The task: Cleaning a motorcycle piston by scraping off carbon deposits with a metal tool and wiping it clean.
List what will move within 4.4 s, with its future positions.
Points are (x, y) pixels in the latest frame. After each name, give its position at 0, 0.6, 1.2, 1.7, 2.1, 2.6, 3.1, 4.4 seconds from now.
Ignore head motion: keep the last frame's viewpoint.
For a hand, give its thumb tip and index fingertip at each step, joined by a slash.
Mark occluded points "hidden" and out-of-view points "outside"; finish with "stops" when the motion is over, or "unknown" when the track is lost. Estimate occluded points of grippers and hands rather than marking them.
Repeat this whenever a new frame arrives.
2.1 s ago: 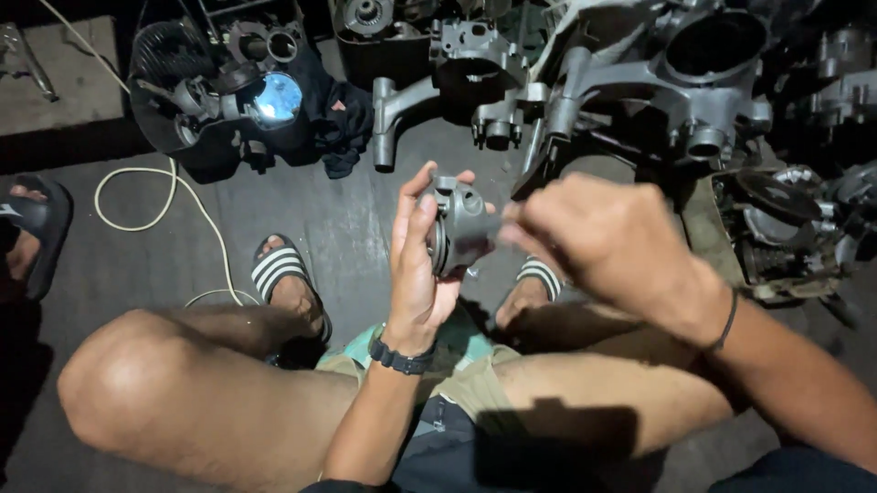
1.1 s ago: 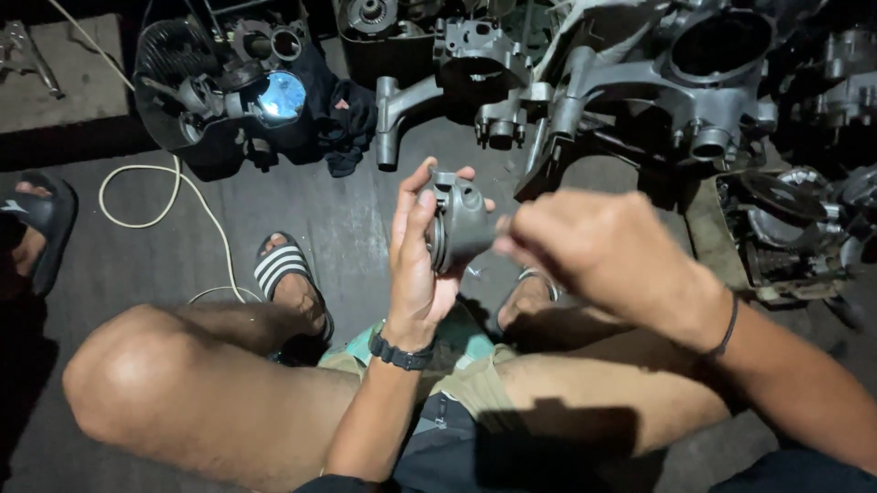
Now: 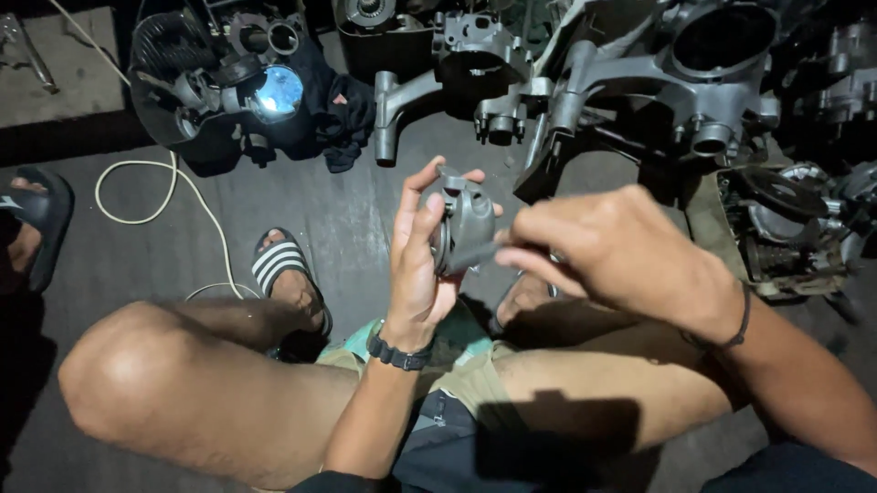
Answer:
flat dark metal scraping tool: (493, 249) (499, 217) (481, 260) (484, 257) (496, 234) (507, 226) (511, 215) (512, 214)
left hand: (438, 204)/(438, 161) (429, 197)/(431, 154) (435, 198)/(440, 160) (423, 196)/(444, 157) (427, 199)/(446, 161) (429, 196)/(448, 161) (429, 192)/(448, 158) (457, 202)/(457, 163)
right hand: (508, 254)/(525, 245) (517, 222)/(536, 218) (498, 269)/(519, 257) (506, 256)/(528, 246) (515, 235)/(537, 228) (528, 219)/(532, 202) (532, 199)/(541, 191) (539, 196)/(544, 186)

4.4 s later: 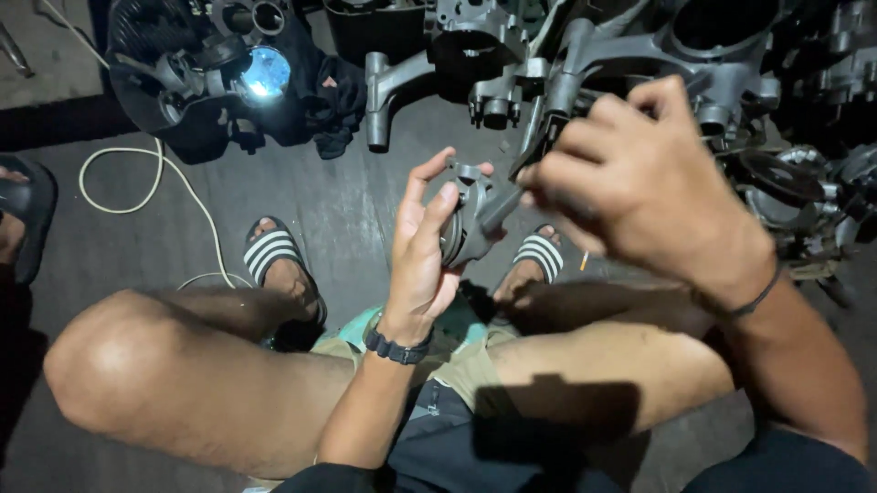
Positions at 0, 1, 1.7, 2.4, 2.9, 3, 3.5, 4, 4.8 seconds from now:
grey metal piston: (467, 218) (474, 218) (483, 224) (487, 223) (485, 223) (483, 225) (481, 224) (486, 222) (490, 229)
flat dark metal scraping tool: (507, 203) (520, 191) (506, 231) (523, 212) (520, 204) (494, 258) (498, 239) (519, 210) (523, 222)
left hand: (451, 192)/(451, 152) (452, 195)/(472, 155) (463, 202)/(479, 160) (465, 199)/(476, 160) (464, 198)/(473, 158) (465, 202)/(475, 161) (462, 201)/(473, 162) (464, 199)/(469, 158) (472, 211)/(479, 168)
right hand: (535, 184)/(540, 173) (534, 159)/(583, 140) (525, 177)/(552, 182) (540, 155)/(596, 166) (527, 146)/(603, 150) (490, 202)/(549, 192) (496, 192)/(570, 189) (524, 151)/(597, 163) (537, 146)/(607, 163)

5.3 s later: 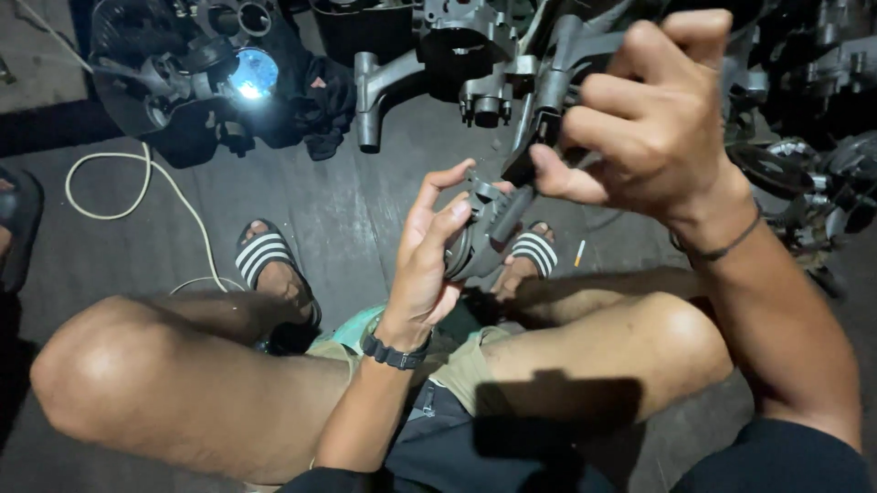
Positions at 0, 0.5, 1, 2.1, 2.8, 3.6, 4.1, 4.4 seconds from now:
flat dark metal scraping tool: (517, 208) (512, 223) (506, 237) (520, 209) (485, 261) (482, 252) (477, 255) (476, 256)
left hand: (461, 210)/(468, 167) (460, 205)/(469, 166) (465, 204)/(473, 165) (456, 201)/(466, 161) (454, 202)/(467, 162) (444, 195)/(460, 160) (438, 194)/(452, 158) (436, 195)/(451, 157)
right hand: (525, 130)/(593, 139) (523, 159)/(595, 170) (524, 170)/(588, 184) (535, 131)/(598, 146) (485, 211)/(540, 206) (485, 205)/(533, 197) (474, 203)/(542, 211) (489, 187)/(553, 193)

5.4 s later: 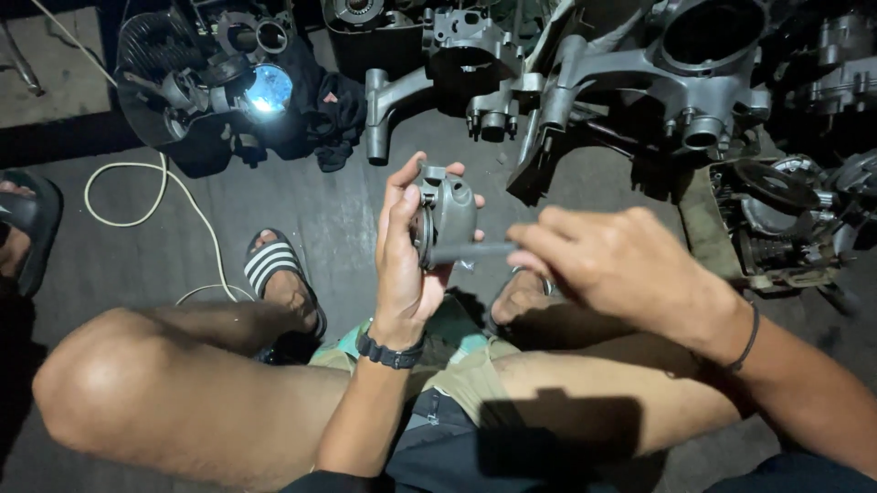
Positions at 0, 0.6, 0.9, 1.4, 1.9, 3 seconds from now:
flat dark metal scraping tool: (482, 251) (490, 220) (479, 250) (477, 251) (479, 241) (472, 258)

